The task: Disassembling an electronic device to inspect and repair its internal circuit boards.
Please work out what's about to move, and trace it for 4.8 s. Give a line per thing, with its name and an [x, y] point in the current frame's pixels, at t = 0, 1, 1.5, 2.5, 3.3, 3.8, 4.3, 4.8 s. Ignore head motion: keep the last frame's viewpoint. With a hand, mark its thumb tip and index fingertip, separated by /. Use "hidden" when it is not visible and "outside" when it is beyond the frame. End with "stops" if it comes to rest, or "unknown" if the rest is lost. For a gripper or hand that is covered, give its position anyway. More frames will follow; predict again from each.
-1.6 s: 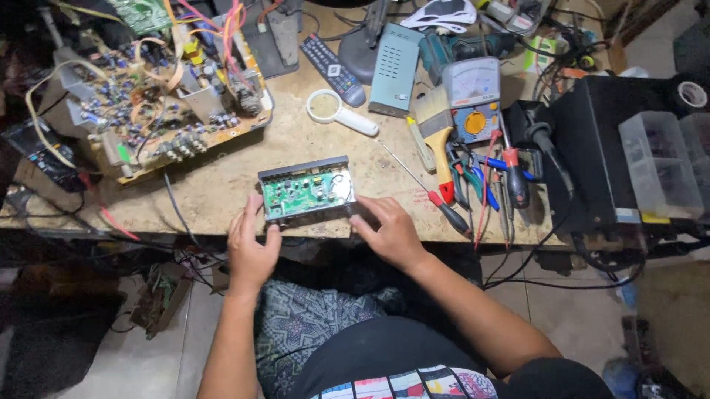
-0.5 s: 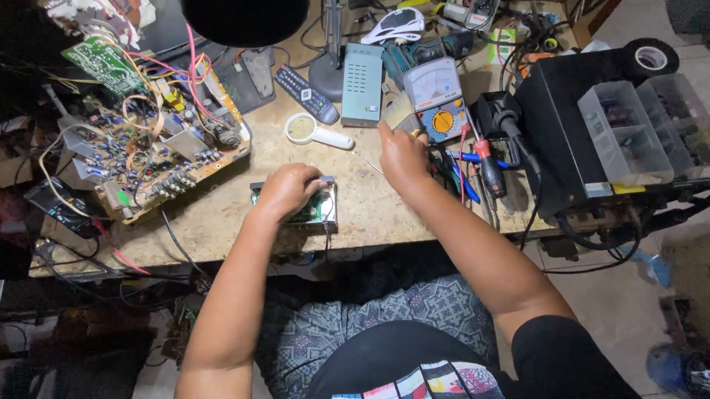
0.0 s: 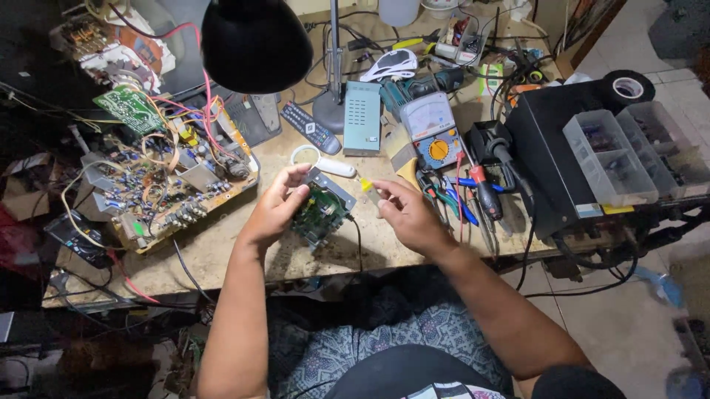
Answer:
open metal device chassis with green circuit board: [319, 209] [311, 230] [316, 231] [321, 228] [328, 216] [307, 239] [310, 239] [324, 229]
black plastic front panel: [302, 191] [287, 218] [291, 216] [299, 217] [313, 201] [289, 213] [277, 232] [297, 217]
utility knife with yellow tip: [379, 192] [320, 219] [325, 221] [350, 223] [379, 204] [358, 251] [352, 231] [345, 204]
left hand: [304, 188]/[307, 165] [313, 225]/[311, 203] [317, 226]/[311, 203] [316, 238]/[313, 205] [294, 243]/[279, 214] [258, 237]/[265, 222] [299, 253]/[285, 214] [315, 234]/[308, 206]
right hand: [382, 203]/[370, 185] [325, 221]/[318, 215] [325, 221]/[323, 218] [343, 237]/[341, 218] [368, 209]/[368, 209] [338, 225]/[341, 228] [347, 235]/[350, 249] [346, 209]/[344, 205]

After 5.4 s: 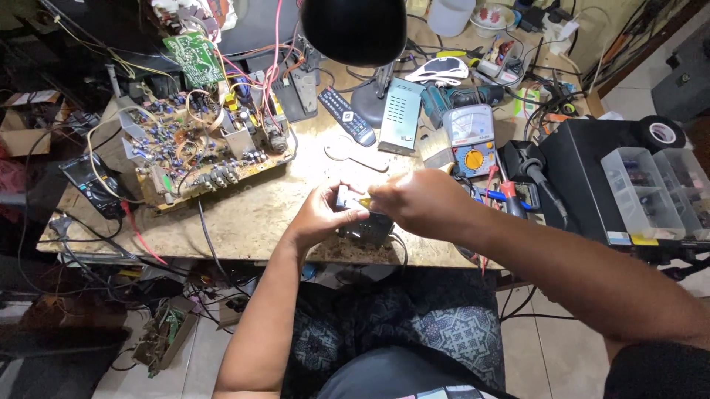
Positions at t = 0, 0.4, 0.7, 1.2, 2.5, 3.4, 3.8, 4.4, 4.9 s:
open metal device chassis with green circuit board: [364, 219] [366, 217] [369, 222] [392, 225] [368, 242] [336, 234] [337, 232] [344, 232] [349, 230]
black plastic front panel: [341, 199] [342, 199] [346, 212] [325, 186] stops
utility knife with yellow tip: [369, 202] [377, 198] [393, 212] [435, 227] [388, 280] [407, 196] [417, 174] [421, 180] [421, 180]
long screwdriver with red and black handle: [464, 216] [464, 216] [464, 216] [464, 216] [464, 216] [464, 216] [464, 216] [464, 216] [451, 197]
left hand: [368, 223]/[360, 200] [355, 225]/[352, 193] [344, 221]/[345, 201] [337, 189]/[329, 167] [321, 191]/[313, 182] [297, 249]/[295, 236] [295, 244]/[291, 226] [307, 238]/[300, 227] [321, 247]/[288, 236]
right hand: [385, 200]/[377, 202] [378, 204]/[378, 197] [394, 227]/[392, 208] [427, 238]/[425, 222] [369, 276]/[381, 265] [410, 207]/[411, 189] [418, 198]/[418, 192] [399, 248]/[401, 243] [447, 245]/[455, 233]

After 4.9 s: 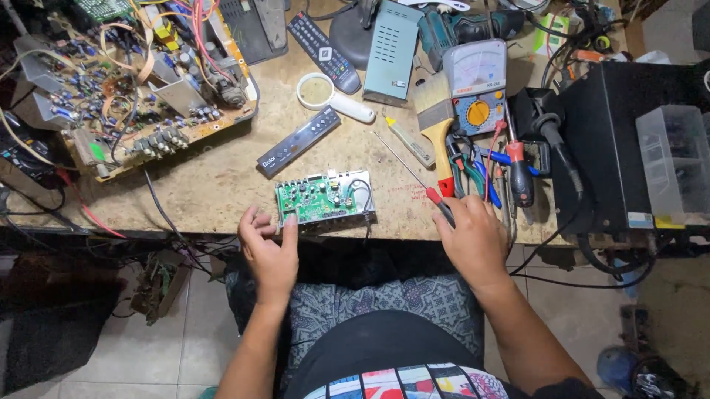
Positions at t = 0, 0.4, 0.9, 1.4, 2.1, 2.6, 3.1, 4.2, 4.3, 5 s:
open metal device chassis with green circuit board: [325, 199] [323, 196] [327, 204] [342, 203] [334, 194] [329, 181] [328, 186] [327, 187] [328, 186] [318, 187]
long screwdriver with red and black handle: [433, 196] [425, 199] [434, 205] [454, 204] [423, 171] [386, 128] [317, 133] [341, 124] [341, 124] [338, 90]
left hand: [292, 220]/[253, 208] [327, 219]/[293, 233] [319, 220]/[285, 216] [304, 190]/[313, 168] [305, 196]/[313, 176] [306, 166]/[316, 158] [337, 175]/[339, 163] [357, 164]/[357, 159] [355, 164]/[356, 159] [314, 223]/[266, 184]
right hand: [436, 217]/[446, 202] [435, 218]/[450, 210] [441, 223]/[452, 216] [455, 217]/[464, 208] [429, 180]/[440, 169] [386, 116]/[394, 78] [310, 135]/[301, 84] [329, 123]/[331, 78] [334, 121]/[327, 74] [339, 97]/[335, 108]

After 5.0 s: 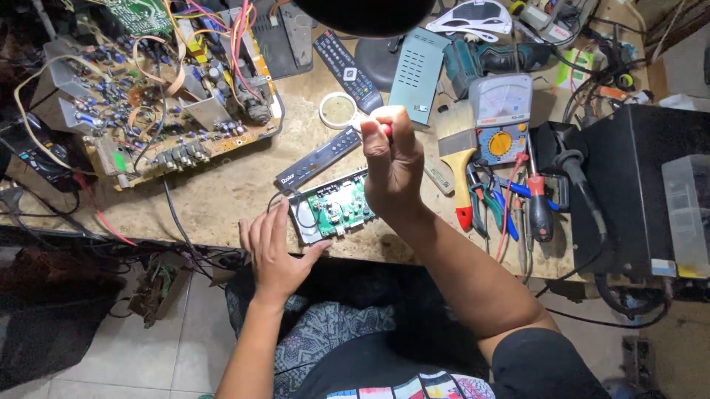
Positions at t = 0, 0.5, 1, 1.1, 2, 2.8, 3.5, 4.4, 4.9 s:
open metal device chassis with green circuit board: [336, 207] [342, 206] [338, 205] [339, 205] [337, 207] [339, 205] [338, 206] [351, 211] [351, 211]
long screwdriver with red and black handle: [385, 131] [407, 130] [397, 152] [408, 159] [385, 166] [405, 158] [411, 160] [393, 168] [397, 163]
left hand: [329, 243]/[284, 202] [327, 237]/[288, 199] [326, 238]/[285, 199] [326, 238]/[285, 198] [328, 235]/[287, 197] [323, 238]/[286, 203] [323, 240]/[282, 204] [394, 174]/[393, 171] [393, 174]/[392, 169]
right hand: [375, 129]/[368, 138] [406, 118]/[398, 130] [419, 106]/[399, 131] [433, 118]/[408, 148] [382, 165]/[393, 185] [414, 105]/[397, 139] [422, 109]/[410, 138] [394, 153]/[392, 115] [393, 156]/[396, 108]

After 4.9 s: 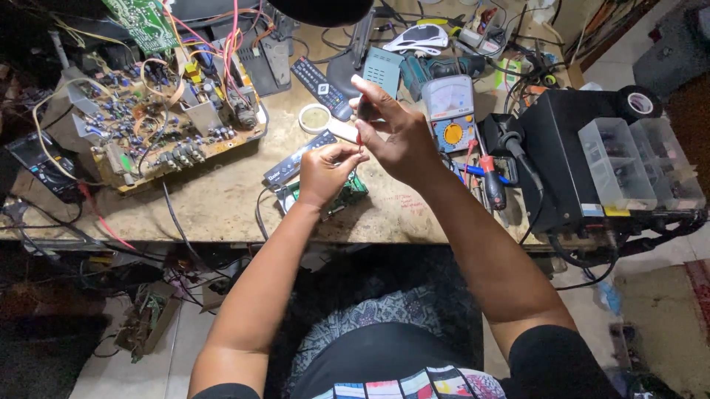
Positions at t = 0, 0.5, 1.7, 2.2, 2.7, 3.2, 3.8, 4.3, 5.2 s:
open metal device chassis with green circuit board: [333, 193] [333, 193] [333, 193] [314, 197] [330, 202] [306, 211] [304, 211] [303, 209] [300, 206]
long screwdriver with red and black handle: [362, 127] [362, 133] [382, 125] [418, 122] [342, 144] [283, 157] [270, 163] [272, 165] [264, 170]
left hand: [364, 153]/[363, 148] [362, 161]/[364, 158] [363, 176]/[357, 165] [375, 176]/[375, 170] [337, 185]/[337, 184] [301, 205]/[301, 197] [299, 205]/[300, 201] [299, 203]/[299, 201] [306, 218]/[277, 193]
right hand: [358, 124]/[355, 83] [360, 131]/[350, 93] [375, 139]/[374, 132] [407, 132]/[410, 127] [335, 158]/[338, 144] [281, 161]/[274, 117] [269, 173]/[258, 131] [266, 176]/[260, 136] [259, 171]/[274, 191]

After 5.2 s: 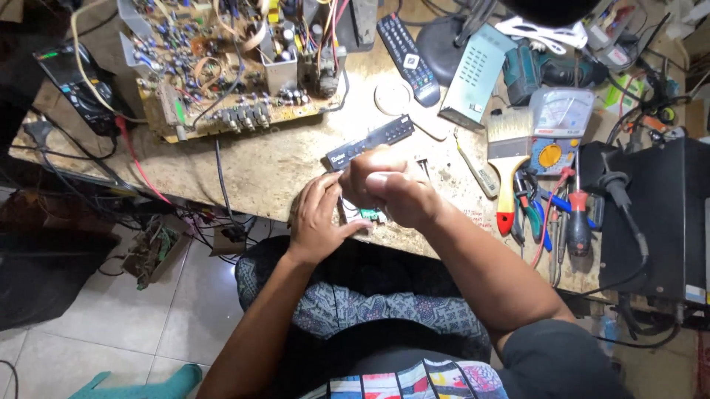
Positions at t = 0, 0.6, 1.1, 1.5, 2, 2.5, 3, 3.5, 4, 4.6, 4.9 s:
open metal device chassis with green circuit board: [366, 206] [375, 207] [365, 195] [386, 204] [385, 220] [405, 207] [399, 215] [399, 221] [386, 212] stops
long screwdriver with red and black handle: [369, 186] [393, 184] [394, 189] [394, 193] [426, 200] [385, 184] [385, 199] [380, 214] [384, 207] [393, 200] [397, 192]
left hand: [373, 224]/[345, 187] [370, 199]/[374, 201] [370, 197]/[374, 204] [370, 199]/[372, 205] [380, 200]/[382, 202] [383, 199]/[382, 197] [382, 204]/[379, 202] [379, 202]/[373, 201] [370, 206]/[366, 211] [374, 200]/[368, 204] [378, 198]/[375, 200]
right hand: [367, 189]/[372, 210] [392, 180]/[398, 210] [401, 184]/[413, 204] [386, 186]/[395, 212] [396, 180]/[417, 185] [378, 182]/[385, 181] [390, 197]/[403, 188] [345, 195]/[350, 192] [363, 189]/[379, 214] [383, 169]/[389, 205] [403, 144]/[378, 181]

